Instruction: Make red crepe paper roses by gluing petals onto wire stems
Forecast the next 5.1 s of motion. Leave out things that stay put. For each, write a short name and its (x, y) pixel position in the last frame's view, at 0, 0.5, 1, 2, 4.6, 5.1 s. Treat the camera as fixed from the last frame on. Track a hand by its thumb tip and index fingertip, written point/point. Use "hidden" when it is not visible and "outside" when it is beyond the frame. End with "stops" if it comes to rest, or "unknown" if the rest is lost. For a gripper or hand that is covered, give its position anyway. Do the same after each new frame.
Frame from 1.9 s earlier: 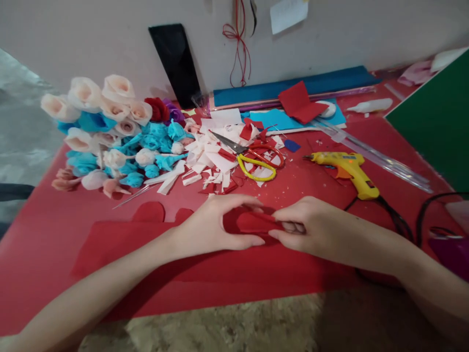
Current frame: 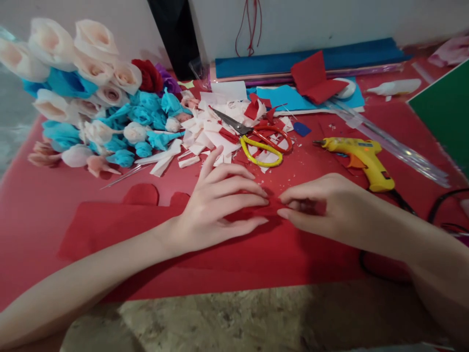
red crepe paper rose on a wire stem: (262, 206) (267, 210) (267, 212) (268, 212) (259, 220) (256, 216)
left hand: (264, 215)/(267, 207) (265, 215)/(268, 217) (260, 214)/(263, 216) (255, 215)/(259, 214) (269, 223)/(281, 209) (267, 222)/(273, 216)
right hand: (283, 211)/(286, 216) (288, 217)/(284, 219) (285, 218)/(287, 220) (289, 222)/(296, 228) (285, 231)/(284, 237) (283, 219)/(282, 223)

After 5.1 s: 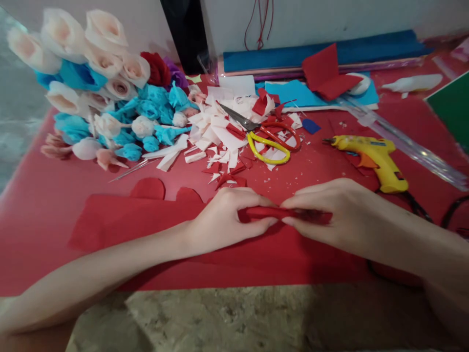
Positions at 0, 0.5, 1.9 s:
red crepe paper rose on a wire stem: (262, 213) (261, 209) (260, 204)
left hand: (274, 219)/(280, 213) (273, 217)/(276, 209) (268, 209)/(273, 201)
right hand: (291, 217)/(289, 221) (284, 211)/(289, 220) (379, 156)/(385, 149)

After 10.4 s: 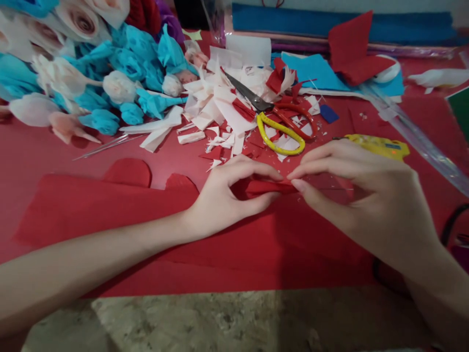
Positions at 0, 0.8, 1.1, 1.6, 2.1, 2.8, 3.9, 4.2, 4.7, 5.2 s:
red crepe paper rose on a wire stem: (267, 187) (264, 187) (264, 186) (263, 176) (266, 183) (274, 169) (279, 156) (279, 161) (274, 176) (270, 176)
left hand: (274, 195)/(283, 182) (272, 196)/(282, 184) (275, 195)/(282, 184) (278, 188)/(278, 173) (276, 192)/(279, 180) (289, 195)/(291, 172) (291, 180)/(302, 169) (287, 185)/(298, 173) (286, 198)/(284, 186) (289, 197)/(289, 181)
right hand: (301, 180)/(296, 181) (297, 186)/(298, 187) (298, 188)/(296, 191) (298, 191)/(294, 190) (306, 185)/(301, 183) (296, 184)/(291, 181) (382, 139)/(369, 147) (357, 154)/(359, 171) (336, 192)/(322, 188) (326, 202)/(316, 200)

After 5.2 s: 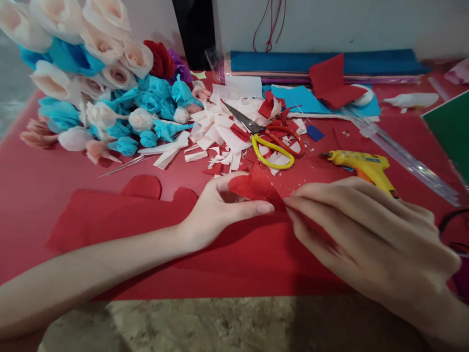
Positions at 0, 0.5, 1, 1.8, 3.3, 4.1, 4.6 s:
left hand: (271, 205)/(271, 193) (268, 196)/(264, 200) (269, 198)/(268, 196) (272, 203)/(272, 196) (269, 199)/(269, 194) (269, 198)/(267, 193) (271, 203)/(271, 189)
right hand: (299, 209)/(292, 208) (310, 198)/(304, 202) (290, 211)/(287, 214) (291, 206)/(292, 211) (302, 206)/(296, 209) (307, 185)/(299, 172) (300, 205)/(296, 206)

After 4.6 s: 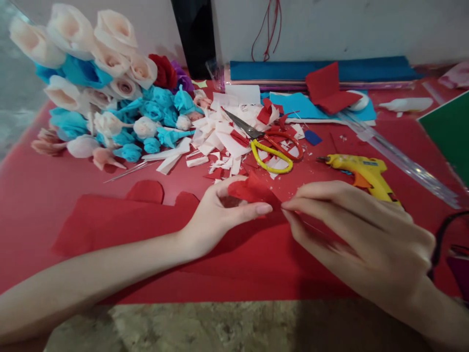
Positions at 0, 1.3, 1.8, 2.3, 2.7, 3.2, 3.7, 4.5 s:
red crepe paper rose on a wire stem: (254, 191) (264, 181) (262, 187) (274, 195) (283, 197) (284, 207) (290, 263) (282, 252)
left hand: (269, 206)/(269, 193) (272, 209)/(273, 196) (270, 214)/(283, 207) (277, 224)/(287, 221) (283, 231)/(288, 216) (289, 248)/(289, 229) (295, 271)/(324, 258) (282, 246)/(303, 234)
right hand: (296, 209)/(292, 210) (277, 218)/(282, 234) (271, 222)/(280, 241) (267, 229)/(261, 240) (260, 235)/(255, 238) (264, 237)/(257, 246) (274, 236)/(267, 253) (283, 225)/(273, 234)

